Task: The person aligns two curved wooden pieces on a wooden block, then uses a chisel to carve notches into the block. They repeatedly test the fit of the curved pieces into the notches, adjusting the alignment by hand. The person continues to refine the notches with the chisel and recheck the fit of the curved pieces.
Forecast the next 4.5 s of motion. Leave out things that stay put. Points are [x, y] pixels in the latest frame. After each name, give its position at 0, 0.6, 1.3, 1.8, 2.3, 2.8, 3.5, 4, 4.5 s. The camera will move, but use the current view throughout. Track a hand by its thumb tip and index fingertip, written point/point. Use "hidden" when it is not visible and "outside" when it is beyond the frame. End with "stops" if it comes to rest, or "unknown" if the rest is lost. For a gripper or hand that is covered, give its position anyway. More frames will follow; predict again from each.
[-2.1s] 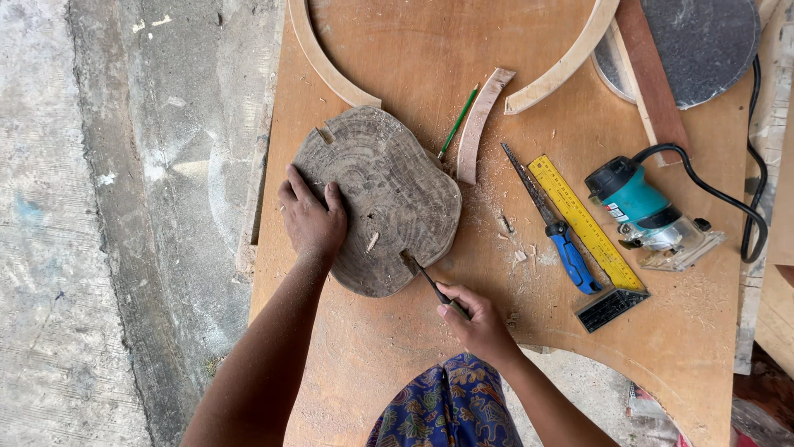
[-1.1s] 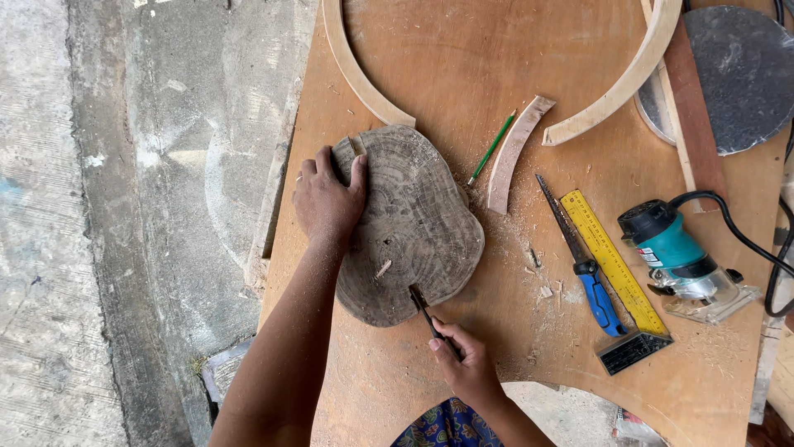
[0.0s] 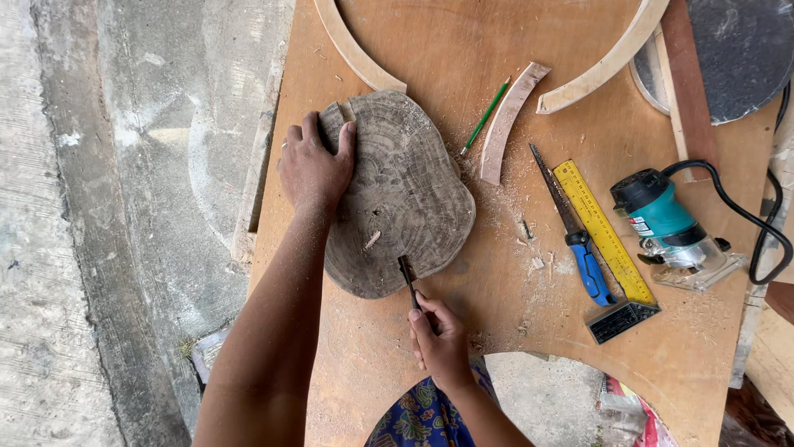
round gray wood slab: [391, 194] [388, 209] [391, 230] [391, 236] stops
chisel with green handle: [416, 302] [444, 331] [447, 345] [442, 339] stops
left hand: [349, 126]/[317, 123] [344, 142]/[313, 141] [335, 173]/[306, 175] [398, 156]/[360, 130] [403, 161]/[359, 135] stops
right hand: [413, 316]/[408, 300] [448, 354]/[450, 320] [444, 361]/[447, 327] [439, 355]/[442, 324] [443, 356]/[443, 326] [445, 354]/[444, 323] [443, 349]/[443, 319] stops

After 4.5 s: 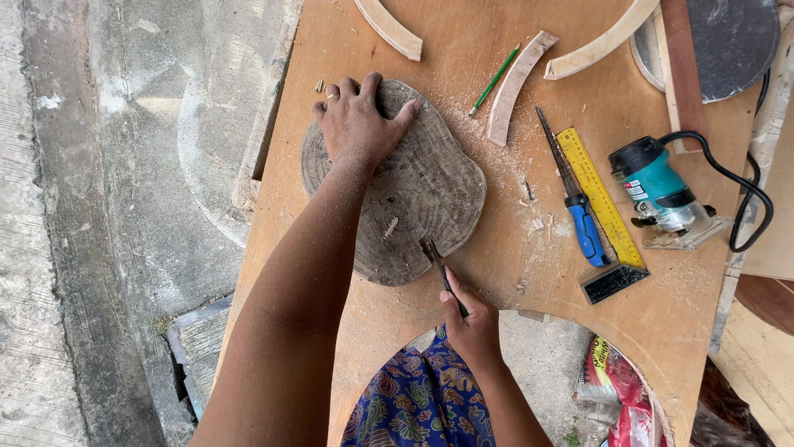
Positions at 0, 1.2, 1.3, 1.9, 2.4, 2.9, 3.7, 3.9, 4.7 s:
chisel with green handle: [447, 283] [470, 264] [472, 262] [472, 262] [471, 263] [473, 264] [470, 262] stops
left hand: [419, 104]/[378, 76] [431, 84]/[398, 82] stops
right hand: [446, 295]/[445, 269] [473, 273]/[471, 250] [474, 272]/[471, 248] [472, 273]/[468, 248] [471, 273]/[468, 249] [473, 275]/[470, 252] [470, 272]/[467, 247] stops

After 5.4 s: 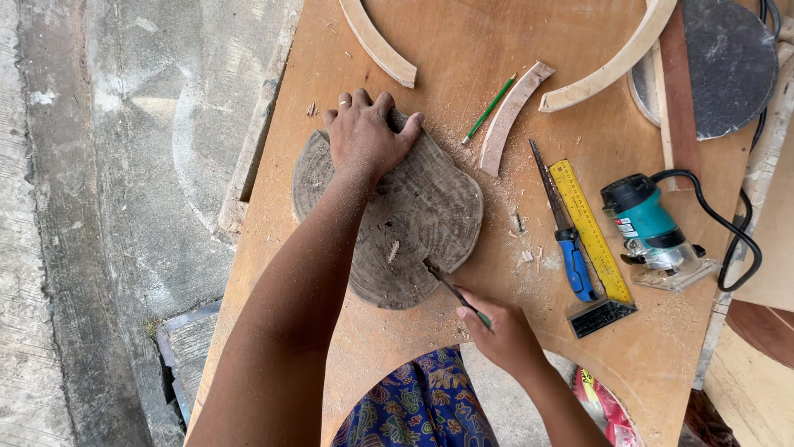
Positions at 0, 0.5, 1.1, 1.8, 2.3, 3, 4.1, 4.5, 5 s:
chisel with green handle: [462, 299] [456, 294] [454, 286] [453, 286] [454, 284] [465, 315] [508, 247] [497, 229] [507, 244]
left hand: [422, 117]/[391, 112] [423, 117]/[392, 112] [421, 116]/[391, 110] [422, 114]/[392, 110] [424, 118]/[394, 112] [418, 117]/[390, 108] [463, 295]/[437, 275] [462, 314]/[443, 287] [442, 278]/[442, 269]
right hand: [461, 313]/[461, 289] [452, 299]/[455, 282] [453, 299]/[457, 283] [455, 302]/[454, 282] [454, 298]/[453, 279] [470, 341]/[470, 305] [506, 265]/[510, 236] [497, 252]/[496, 229] [563, 130]/[576, 113]

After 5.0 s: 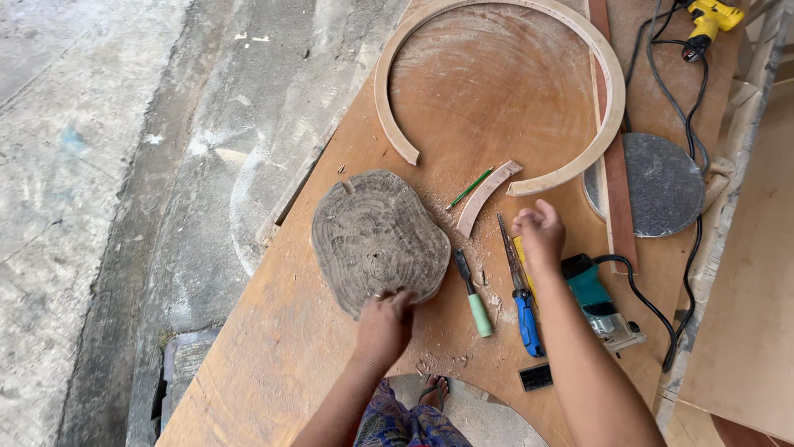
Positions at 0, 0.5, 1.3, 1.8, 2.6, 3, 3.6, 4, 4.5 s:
large open wooden ring: [610, 124] [603, 117] [674, 158] [692, 296] [696, 208] [632, 196] [720, 180] [419, 189] [516, 203]
left hand: [410, 307]/[411, 301] [376, 160]/[367, 157] [353, 187]/[353, 189] [341, 173]/[337, 169] [357, 177]/[344, 176] [356, 176]/[347, 172] [352, 175]/[343, 172] [347, 175]/[344, 172] [345, 176]/[344, 176]
right hand: [521, 212]/[535, 202] [536, 179]/[535, 183] [443, 278]/[457, 265] [408, 300]/[414, 289] [407, 311]/[411, 296] [401, 314]/[406, 299] [401, 313]/[410, 294] [417, 309]/[417, 292] [416, 311]/[416, 294]

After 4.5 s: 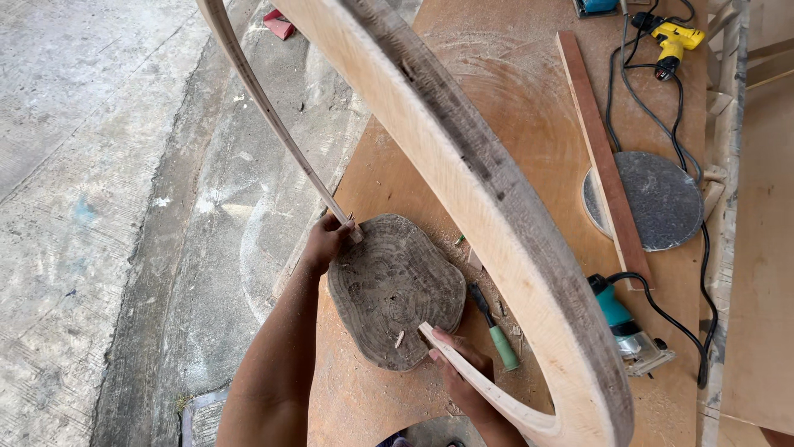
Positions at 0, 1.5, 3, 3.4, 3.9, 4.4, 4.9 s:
round gray wood slab: [396, 291] [396, 291] [396, 291] [396, 291] [395, 293] [388, 325] [388, 342]
large open wooden ring: [521, 236] [621, 176] [595, 170] [640, 171] [579, 199] [531, 145] [401, 123]
left hand: [353, 224]/[352, 223] [360, 222]/[361, 221] [365, 227]/[360, 218] [366, 226]/[360, 219] [362, 226]/[363, 228] [333, 281]/[332, 291] [331, 337]/[318, 328]
right hand: [438, 351]/[435, 334] [438, 351]/[433, 335] [423, 363]/[422, 347] [425, 357]/[427, 344] [430, 378]/[449, 345] [475, 364]/[491, 345] [442, 373]/[450, 358]

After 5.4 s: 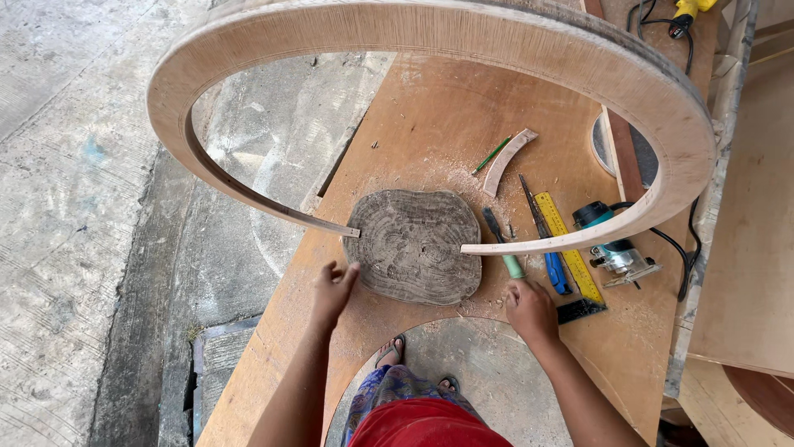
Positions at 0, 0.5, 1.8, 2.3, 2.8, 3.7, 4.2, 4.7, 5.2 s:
large open wooden ring: [447, 25] [462, 13] [337, 65] [328, 64] [420, 76] stops
left hand: [363, 261]/[339, 262] [341, 218]/[328, 220] [300, 207]/[287, 206] [303, 209]/[289, 206] [369, 218]/[362, 216] [406, 210]/[393, 189] [437, 286]/[431, 253] [407, 260]/[402, 239] [449, 373]/[455, 372]
right hand: [507, 293]/[508, 286] [453, 184]/[464, 165] [341, 178]/[328, 174] [353, 171]/[343, 173] [487, 171]/[472, 173] [414, 210]/[424, 192] [445, 305]/[454, 279] [413, 333]/[410, 322] [446, 309]/[447, 290]

